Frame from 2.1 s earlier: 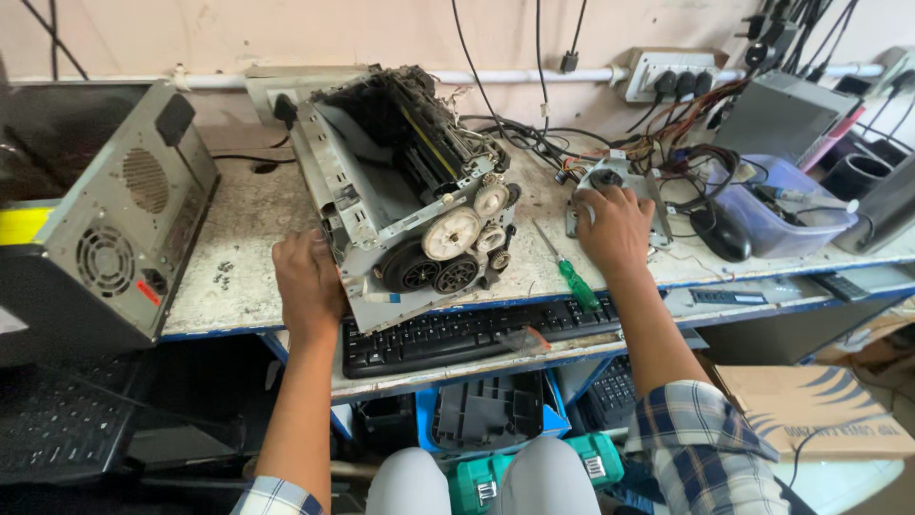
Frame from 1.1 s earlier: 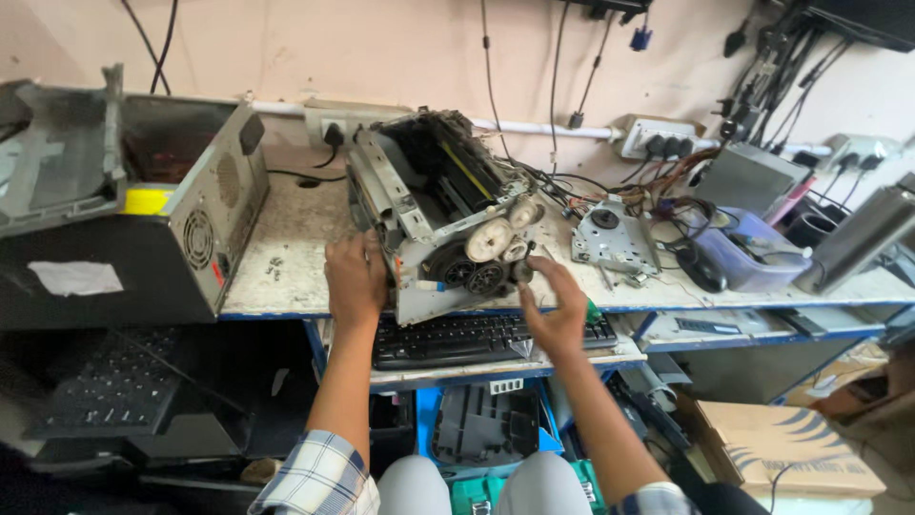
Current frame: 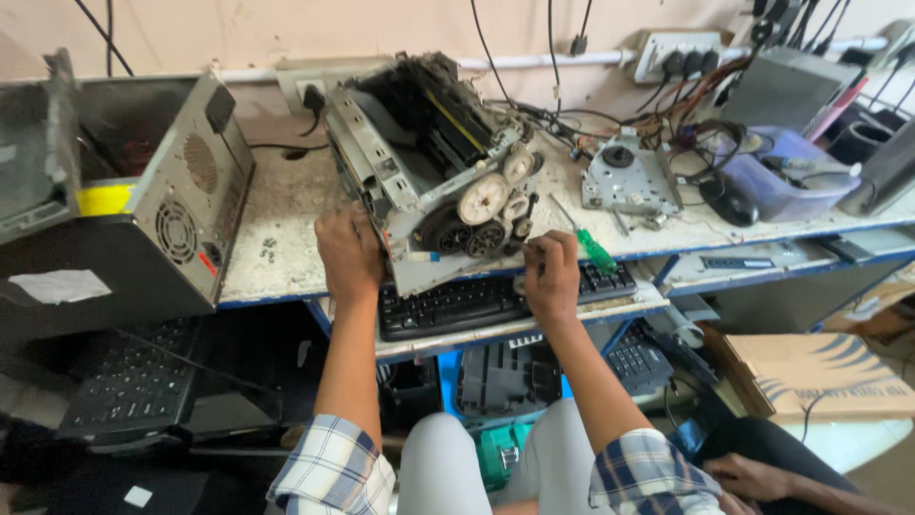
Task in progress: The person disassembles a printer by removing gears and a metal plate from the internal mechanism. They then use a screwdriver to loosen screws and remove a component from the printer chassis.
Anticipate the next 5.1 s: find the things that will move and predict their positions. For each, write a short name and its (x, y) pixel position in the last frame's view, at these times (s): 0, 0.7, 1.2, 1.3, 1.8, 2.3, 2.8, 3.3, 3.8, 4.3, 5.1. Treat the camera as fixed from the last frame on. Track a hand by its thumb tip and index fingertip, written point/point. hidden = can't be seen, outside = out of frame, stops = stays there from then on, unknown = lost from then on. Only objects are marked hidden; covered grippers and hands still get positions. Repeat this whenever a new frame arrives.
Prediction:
small grey gear: (520, 285) (524, 294) (520, 238) (517, 238) (513, 239) (515, 233) stops
left hand: (358, 205)/(362, 216) (359, 205)/(362, 209) (358, 205)/(361, 211) (358, 205)/(362, 214) (358, 203)/(364, 217) (356, 203)/(362, 212) (354, 203)/(355, 213) (353, 203)/(354, 211) (353, 205)/(356, 217) (347, 208)/(348, 214) outside
right hand: (529, 250)/(537, 245) (522, 305)/(529, 280) (522, 255)/(527, 224) (518, 254)/(524, 225) (507, 251)/(521, 226) (515, 253)/(530, 225) (603, 164)/(626, 144) (576, 181)/(602, 163) (568, 191)/(603, 157) (563, 200)/(601, 164) (571, 182)/(607, 153)

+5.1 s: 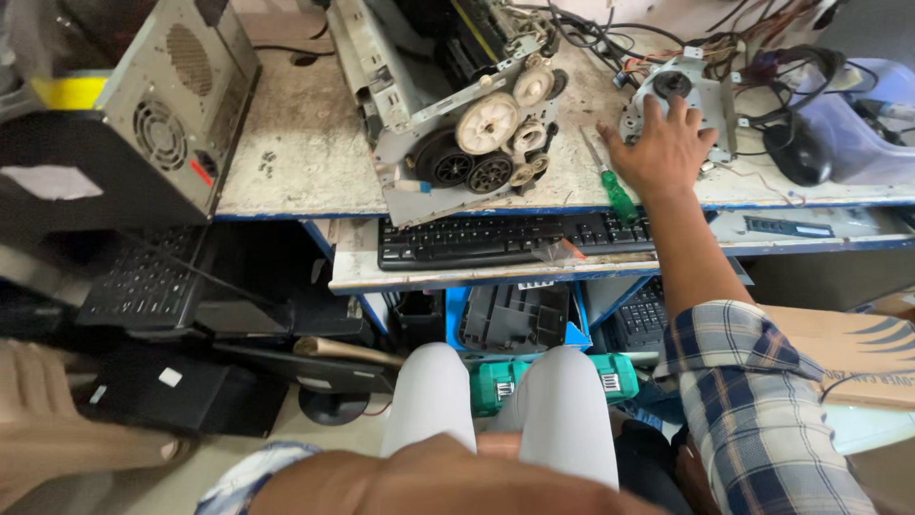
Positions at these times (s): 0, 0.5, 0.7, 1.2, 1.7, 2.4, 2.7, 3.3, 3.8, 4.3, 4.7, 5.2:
black plastic gear: (672, 86) (672, 86) (672, 86) (672, 86) (672, 86) (658, 98) (584, 151) (535, 164) (530, 164) (526, 166) stops
left hand: outside outside/(582, 514) (558, 506)/(561, 473) (276, 95)/(263, 84) (325, 115)/(320, 121) (344, 125)/(336, 133) (342, 127)/(334, 130) (350, 140)/(345, 146) stops
right hand: (603, 130)/(651, 98) (605, 145)/(649, 115) (605, 128)/(650, 97) (592, 133)/(644, 93) (581, 138)/(647, 77) (615, 125)/(631, 95) (580, 154)/(579, 132) (550, 170)/(565, 159) (519, 184)/(535, 151) (509, 184)/(546, 149) (508, 188)/(539, 144) (511, 180)/(541, 138)

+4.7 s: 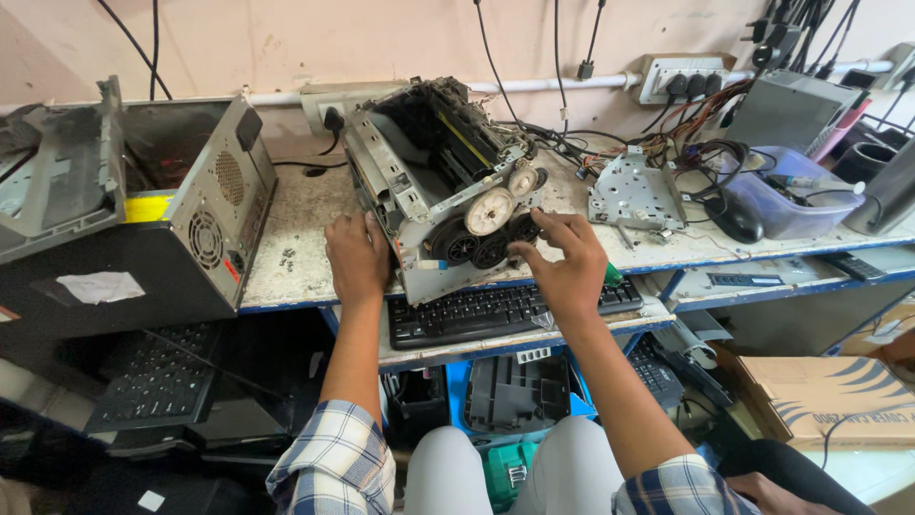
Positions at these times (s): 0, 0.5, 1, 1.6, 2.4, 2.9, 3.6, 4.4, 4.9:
right hand: (513, 247)/(535, 211) (515, 241)/(537, 206) (516, 245)/(535, 208) (515, 247)/(525, 242) (665, 215)/(673, 212) (648, 193)/(655, 186) (531, 188)/(541, 184) (552, 192)/(563, 175) (606, 201)/(603, 190)

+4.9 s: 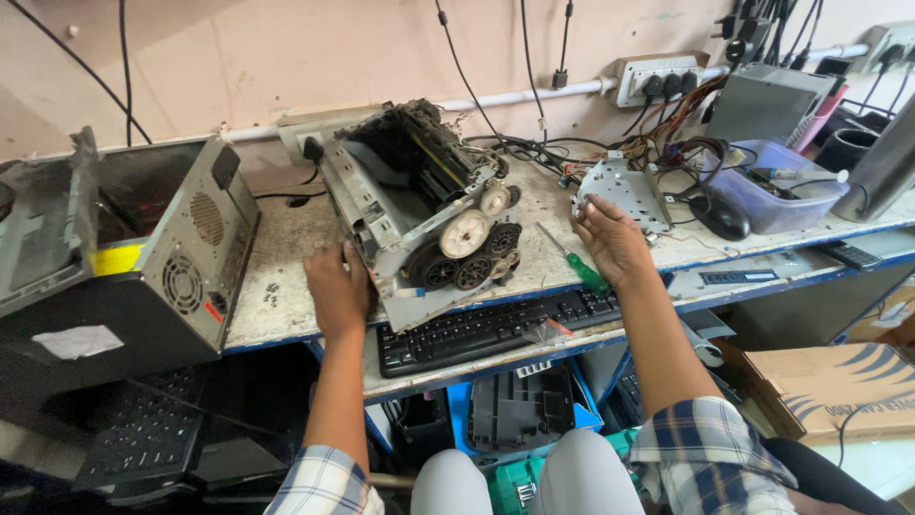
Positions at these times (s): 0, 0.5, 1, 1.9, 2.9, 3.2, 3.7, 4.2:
left hand: (349, 245)/(343, 245) (339, 248)/(342, 261) (357, 253)/(348, 257) (365, 257)/(357, 260) (371, 251)/(363, 251) (369, 252)/(361, 250) (366, 249)/(361, 256) (365, 253)/(359, 258)
right hand: (588, 210)/(585, 199) (577, 216)/(574, 219) (550, 225)/(559, 210) (495, 225)/(508, 196) (555, 487)/(574, 473) (527, 499)/(514, 487) (549, 279)/(570, 272) (552, 246)/(558, 236)

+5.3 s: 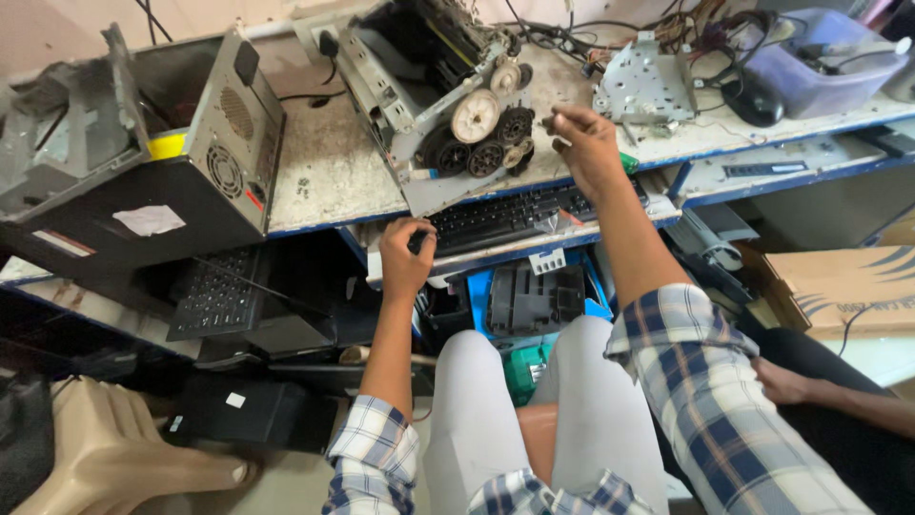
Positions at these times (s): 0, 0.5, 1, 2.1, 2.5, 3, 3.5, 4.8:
right hand: (556, 124)/(554, 115) (546, 152)/(544, 140) (533, 153)/(532, 140) (526, 140)/(533, 147) (525, 147)/(532, 153) (523, 142)/(540, 159) (527, 143)/(547, 162) (557, 126)/(541, 166)

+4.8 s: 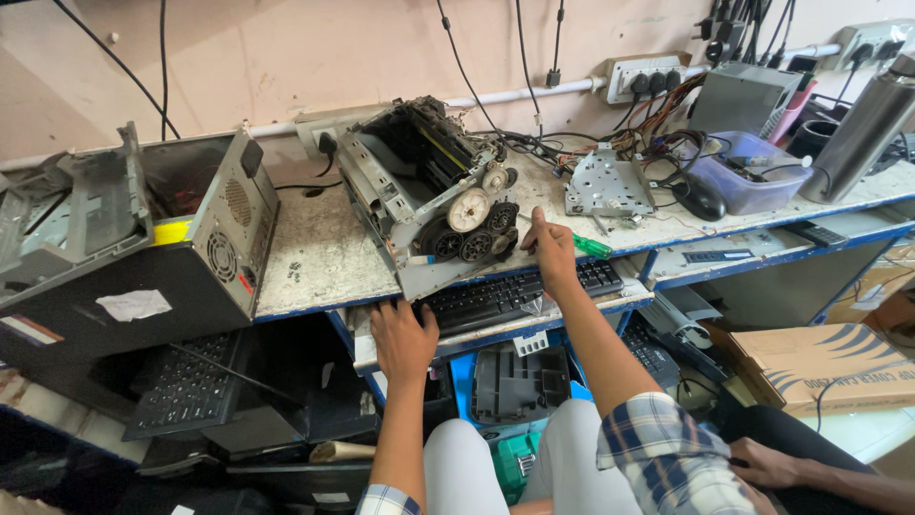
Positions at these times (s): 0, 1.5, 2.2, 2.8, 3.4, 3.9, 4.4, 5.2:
perforated metal plate: (608, 186) (627, 113) (570, 224) (505, 264) (485, 243) (484, 240) (479, 233) (475, 228)
left hand: (425, 308)/(405, 302) (421, 310)/(404, 305) (410, 304)/(386, 307) (408, 305)/(397, 324) (408, 305)/(400, 319) (414, 299)/(412, 298) (432, 275)/(429, 275) (435, 275)/(433, 275)
right hand: (537, 211)/(524, 246) (642, 142)/(647, 113) (621, 213)/(617, 217) (547, 249)/(540, 248) (532, 228)/(526, 229) (531, 224)/(524, 221) (527, 221)/(528, 221) (518, 210)/(519, 198)

